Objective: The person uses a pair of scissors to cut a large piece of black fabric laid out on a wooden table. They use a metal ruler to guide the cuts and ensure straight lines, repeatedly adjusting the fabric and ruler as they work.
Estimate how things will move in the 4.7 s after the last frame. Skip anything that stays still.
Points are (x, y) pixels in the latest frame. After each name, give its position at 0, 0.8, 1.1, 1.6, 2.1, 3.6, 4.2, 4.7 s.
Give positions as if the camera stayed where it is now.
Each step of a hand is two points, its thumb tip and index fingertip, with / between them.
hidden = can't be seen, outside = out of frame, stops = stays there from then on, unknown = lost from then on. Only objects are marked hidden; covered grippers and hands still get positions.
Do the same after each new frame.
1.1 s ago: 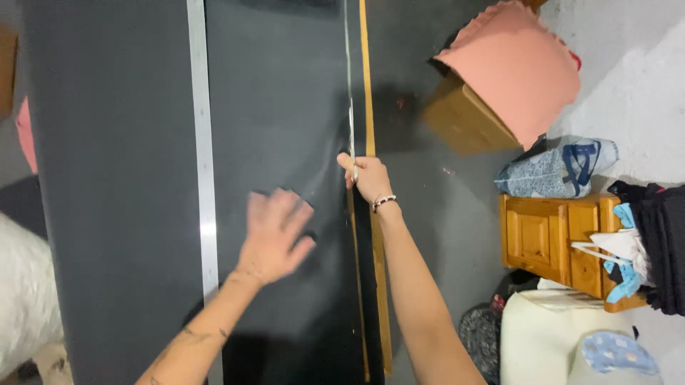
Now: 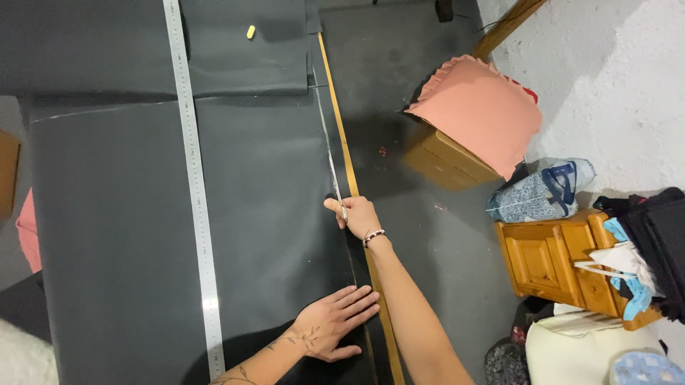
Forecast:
metal scissors: (337, 189) (332, 164) (332, 158) (326, 140) (324, 125) (321, 113) (321, 113) (348, 162)
right hand: (323, 200)/(344, 224) (321, 170)/(337, 200) (320, 169)/(337, 194) (312, 143)/(334, 177) (312, 128)/(326, 160) (308, 112)/(325, 146) (307, 116)/(326, 145) (336, 179)/(355, 201)

